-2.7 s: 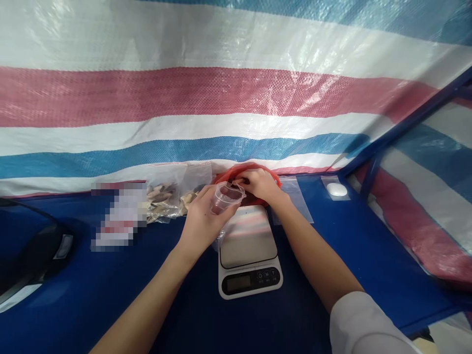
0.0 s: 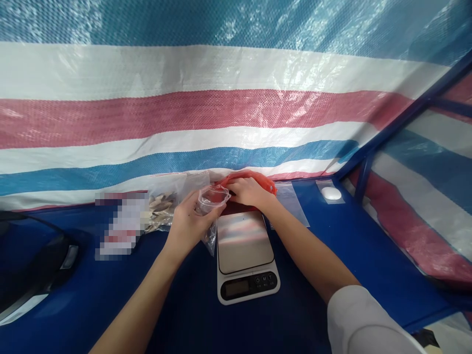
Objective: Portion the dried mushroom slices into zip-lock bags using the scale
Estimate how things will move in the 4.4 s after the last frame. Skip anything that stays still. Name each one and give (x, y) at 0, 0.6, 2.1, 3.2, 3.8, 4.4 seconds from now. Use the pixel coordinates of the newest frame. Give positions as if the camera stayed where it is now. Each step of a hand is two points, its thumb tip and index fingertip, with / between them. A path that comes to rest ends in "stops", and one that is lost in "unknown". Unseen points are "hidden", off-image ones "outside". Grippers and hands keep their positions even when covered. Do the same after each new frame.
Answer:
left hand: (225, 204)/(217, 188) (226, 205)/(217, 189) (234, 211)/(229, 193) (222, 204)/(215, 191) (225, 205)/(217, 190) (227, 207)/(222, 191)
right hand: (226, 197)/(223, 194) (232, 193)/(229, 194) (234, 202)/(225, 201) (218, 206)/(217, 203) (232, 201)/(227, 200) (238, 194)/(230, 194)

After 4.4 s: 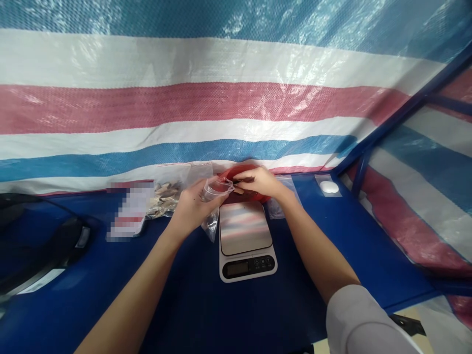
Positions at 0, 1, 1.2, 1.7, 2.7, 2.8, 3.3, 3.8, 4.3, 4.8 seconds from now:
clear zip-lock bag of mushroom slices: (213, 206) (218, 211) (219, 206) (218, 206) (220, 207) (221, 207) (221, 211) (220, 211) (219, 211) (228, 210)
dried mushroom slices: hidden hidden hidden hidden (240, 181) (236, 183) (237, 192) (238, 192) (236, 189) hidden
left hand: (230, 193)/(224, 179) (235, 202)/(234, 187) (233, 198)/(229, 179) (232, 197)/(229, 178) (235, 199)/(231, 181) (236, 200)/(233, 182) (236, 202)/(235, 194) (236, 202)/(236, 189) (237, 202)/(236, 188) (247, 206)/(241, 185)

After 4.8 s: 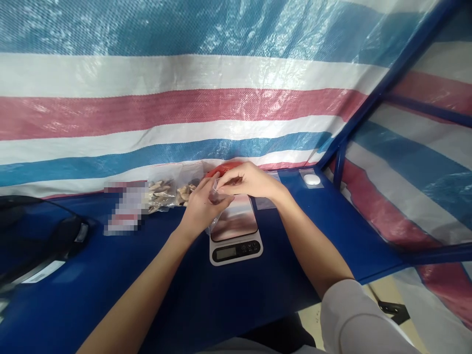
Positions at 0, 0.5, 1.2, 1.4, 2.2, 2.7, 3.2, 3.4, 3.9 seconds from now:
clear zip-lock bag of mushroom slices: (216, 203) (229, 211) (237, 211) stops
left hand: (231, 197)/(226, 179) (228, 219)/(224, 196) (225, 223)/(225, 204) (211, 226)/(211, 208) (203, 232)/(202, 214) (203, 232)/(202, 214) (203, 231)/(201, 215) (201, 227)/(202, 213) (218, 222)/(221, 207)
right hand: (221, 190)/(216, 195) (245, 200)/(244, 198) (254, 204)/(254, 202) (265, 199)/(262, 198) (267, 217)/(261, 205) (267, 217)/(261, 205) (267, 216)/(262, 204) (269, 206)/(264, 199) (255, 206)/(255, 198)

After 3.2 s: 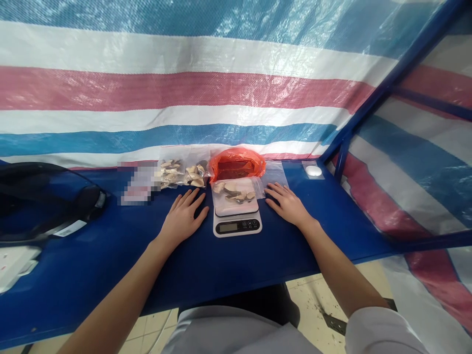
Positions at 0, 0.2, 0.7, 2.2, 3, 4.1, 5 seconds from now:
left hand: (207, 207)/(206, 195) (206, 202)/(207, 191) (222, 198)/(225, 186) (238, 169)/(237, 172) (233, 165)/(231, 171) (225, 173)/(226, 177) (222, 174)/(222, 178)
right hand: (267, 199)/(263, 189) (270, 189)/(265, 183) (256, 187)/(257, 181) (252, 170)/(250, 166) (250, 165)/(248, 167) (246, 171)/(248, 175) (246, 173)/(246, 176)

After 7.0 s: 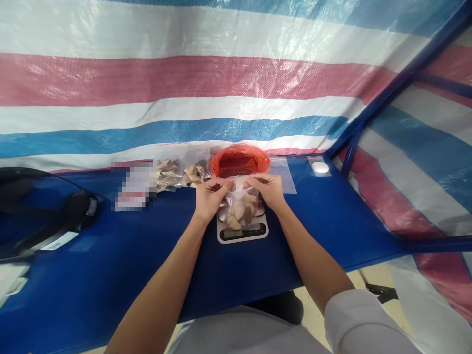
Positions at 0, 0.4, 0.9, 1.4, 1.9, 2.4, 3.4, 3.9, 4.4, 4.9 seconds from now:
clear zip-lock bag of mushroom slices: (240, 206) (240, 207) (240, 208) (240, 206) (242, 206) (241, 208) (240, 205) (221, 191) (188, 160) (186, 163)
left hand: (233, 182)/(232, 185) (233, 182)/(232, 182) (237, 184)/(235, 184) (233, 182)/(232, 182) (233, 181)/(232, 183) (234, 181)/(232, 183) (234, 181)/(233, 185) (202, 165)/(204, 169) (169, 164)/(173, 158) (171, 163)/(176, 157)
right hand: (246, 178)/(246, 182) (244, 179)/(244, 183) (244, 180)/(243, 183) (246, 178)/(247, 180) (245, 180)/(245, 182) (243, 182)/(243, 188) (246, 179)/(246, 189) (225, 182)/(222, 178) (197, 147)/(194, 147) (195, 149)/(191, 138)

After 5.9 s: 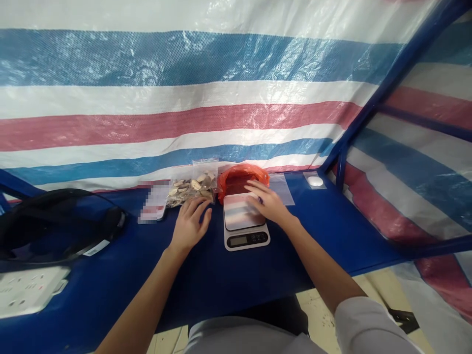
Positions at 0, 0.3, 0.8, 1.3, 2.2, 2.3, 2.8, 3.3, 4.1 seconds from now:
clear zip-lock bag of mushroom slices: (201, 183) (201, 183) (201, 183) (201, 183) (201, 183) (201, 183) (203, 183) (205, 182) (237, 195)
left hand: (209, 210)/(212, 201) (217, 214)/(219, 207) (218, 219)/(217, 207) (218, 219)/(217, 207) (213, 195)/(214, 184) (214, 193)/(215, 179) (212, 186)/(214, 177) (205, 178)/(208, 173) (229, 196)/(225, 188)
right hand: (248, 197)/(242, 187) (273, 211)/(268, 202) (274, 216)/(268, 205) (274, 215)/(268, 205) (268, 206)/(262, 201) (268, 206)/(261, 201) (268, 207)/(261, 201) (268, 205)/(261, 201) (254, 186)/(253, 178)

